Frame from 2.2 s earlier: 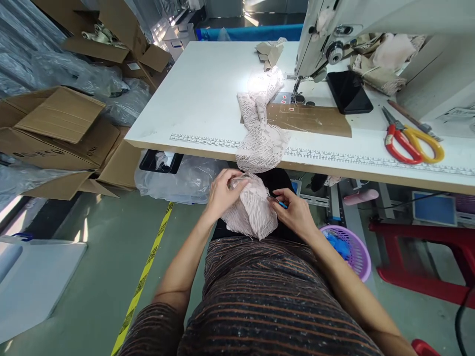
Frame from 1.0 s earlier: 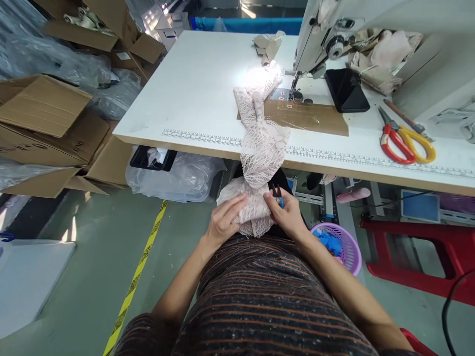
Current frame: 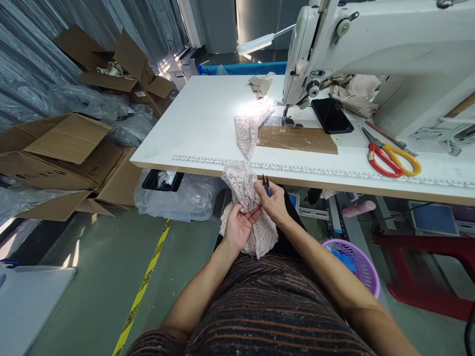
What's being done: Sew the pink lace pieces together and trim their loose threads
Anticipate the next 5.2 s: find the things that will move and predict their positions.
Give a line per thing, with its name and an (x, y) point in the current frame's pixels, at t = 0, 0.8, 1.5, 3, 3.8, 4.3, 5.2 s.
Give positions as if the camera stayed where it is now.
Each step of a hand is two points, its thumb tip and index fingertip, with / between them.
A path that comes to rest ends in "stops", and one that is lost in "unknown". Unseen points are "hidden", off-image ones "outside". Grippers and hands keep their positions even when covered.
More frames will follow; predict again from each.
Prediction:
blue thread snips: (266, 186) (275, 239) (254, 226) (268, 253) (252, 214) (251, 212) (255, 242)
pink lace piece: (243, 186) (244, 264) (234, 251) hidden hidden hidden hidden
pink lace piece: (246, 135) (246, 135) (246, 135) (249, 249) (244, 242) (245, 244) (240, 251)
left hand: (245, 204)/(248, 204) (250, 232)/(245, 230) (243, 226)/(244, 229) (249, 216)/(263, 220) (246, 218)/(245, 222) (248, 218)/(245, 224) (241, 222)/(238, 218)
right hand: (255, 182)/(254, 193) (258, 245)/(255, 242) (247, 218)/(249, 232) (245, 261)/(256, 257) (247, 208)/(253, 222) (245, 213)/(251, 221) (235, 252)/(232, 253)

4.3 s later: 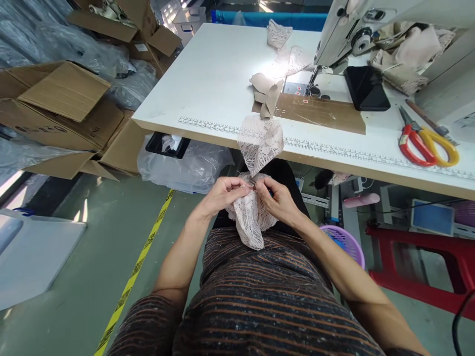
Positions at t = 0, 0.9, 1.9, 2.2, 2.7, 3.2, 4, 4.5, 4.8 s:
blue thread snips: (258, 186) (262, 213) (267, 187) (269, 206) (294, 182) (268, 201) (253, 193) (261, 182) (278, 170)
beige fabric scrap: (266, 94) (266, 94) (266, 94) (266, 94) (266, 94) (266, 94) (266, 94) (266, 94) (251, 133)
pink lace piece: (249, 216) (245, 221) (249, 207) (245, 206) (254, 208) hidden hidden hidden hidden
pink lace piece: (260, 142) (260, 142) (260, 142) (260, 142) (260, 140) (254, 197) (249, 209) (248, 207) (251, 210)
left hand: (254, 191)/(249, 198) (247, 194)/(243, 191) (253, 193)/(251, 183) (248, 203)/(248, 195) (260, 167)/(252, 173) (256, 227)/(250, 211) (249, 197)/(249, 196) (243, 182)/(242, 186) (260, 156)/(251, 162)
right hand: (251, 187)/(256, 196) (240, 221)/(236, 222) (246, 191)/(257, 192) (249, 217)/(253, 210) (282, 181)/(278, 182) (252, 207)/(261, 217) (254, 189)/(264, 207) (265, 180)/(258, 194) (266, 165)/(258, 167)

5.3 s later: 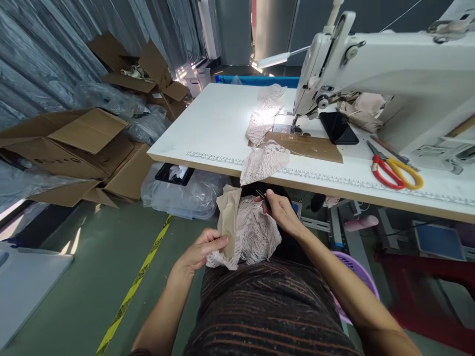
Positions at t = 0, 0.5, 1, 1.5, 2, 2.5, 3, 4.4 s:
blue thread snips: (262, 196) (243, 190) (377, 176) (314, 203) (265, 223) (271, 218) (256, 209) (295, 203)
beige fabric scrap: (228, 218) (232, 220) (338, 179) (362, 171) (396, 161) stops
pink lace piece: (265, 161) (265, 161) (265, 161) (263, 175) (239, 226) (250, 230) (248, 231) (271, 223)
left hand: (231, 241)/(223, 254) (231, 244)/(223, 258) (238, 208)/(242, 207) (247, 195)/(230, 206) (244, 217)/(243, 213) (255, 221)/(253, 221) (247, 214)/(248, 219) (235, 230)/(235, 226)
right hand: (267, 190)/(256, 210) (245, 190)/(251, 206) (344, 178)/(356, 188) unknown

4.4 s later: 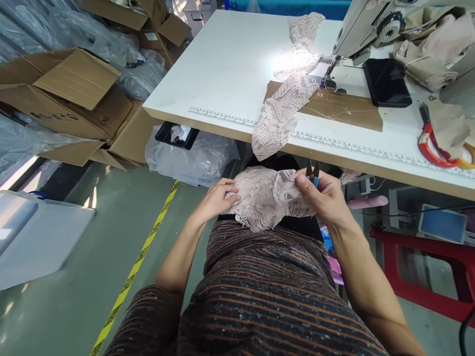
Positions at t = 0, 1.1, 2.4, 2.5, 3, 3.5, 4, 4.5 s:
blue thread snips: (313, 175) (276, 179) (283, 205) (283, 204) (279, 205) (286, 184) (281, 193) (280, 192)
pink lace piece: (278, 195) (251, 200) (254, 196) (254, 196) (257, 204) stops
left hand: (240, 199)/(240, 195) (258, 180)/(254, 176) (238, 159)/(248, 166) (238, 159)/(247, 164) (262, 174)/(260, 179) (258, 178)/(262, 178) (264, 190)/(258, 189) (265, 186)/(254, 184)
right hand: (297, 178)/(294, 184) (260, 180)/(257, 183) (263, 210)/(263, 213) (263, 210)/(263, 213) (260, 209)/(257, 212) (267, 180)/(270, 186) (263, 193)/(267, 197) (263, 190)/(268, 197)

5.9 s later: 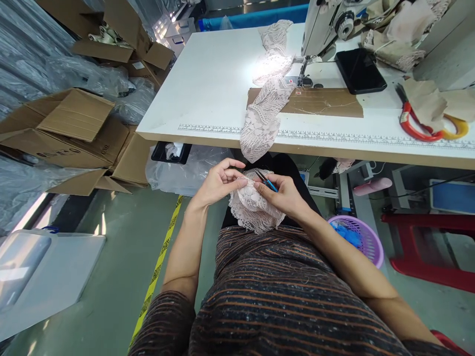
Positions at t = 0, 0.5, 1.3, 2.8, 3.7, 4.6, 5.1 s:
blue thread snips: (268, 182) (266, 179) (291, 186) (280, 172) (271, 201) (254, 190) (252, 185)
pink lace piece: (254, 204) (253, 203) (259, 200) (272, 209) hidden hidden hidden
pink lace piece: (260, 133) (260, 133) (260, 133) (256, 194) (250, 204) stops
left hand: (251, 184)/(244, 170) (249, 181)/(243, 170) (256, 176)/(252, 168) (255, 216)/(244, 222) (247, 182)/(254, 175) (251, 191)/(250, 195) (250, 190)/(248, 195)
right hand: (252, 186)/(253, 188) (253, 183)/(255, 188) (280, 185)/(281, 187) (267, 173)/(268, 185) (253, 205)/(257, 208) (252, 185)/(260, 201) (251, 184)/(257, 198)

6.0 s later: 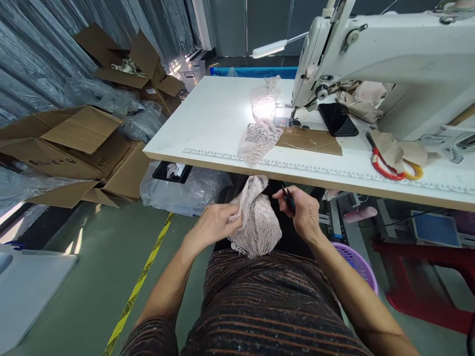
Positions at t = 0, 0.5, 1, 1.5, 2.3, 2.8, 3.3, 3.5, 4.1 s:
blue thread snips: (288, 199) (267, 207) (273, 208) (260, 196) (268, 205) (286, 210) (264, 212) stops
pink lace piece: (249, 198) (249, 218) (253, 220) (251, 222) (251, 220) (255, 222) (240, 229) (246, 225) (251, 222)
left hand: (239, 218)/(231, 227) (263, 237)/(256, 233) (259, 206)/(254, 206) (254, 203)/(252, 205) (247, 197)/(248, 200) (238, 212)/(236, 204) (246, 212)/(241, 204) (244, 209)/(242, 210) (252, 210)/(247, 212)
right hand: (292, 192)/(273, 203) (253, 211)/(258, 219) (260, 207)/(263, 216) (256, 190)/(258, 205) (256, 208)/(260, 213) (263, 215)/(266, 221) (245, 212)/(250, 216) (247, 211)/(255, 215) (245, 214)/(256, 220)

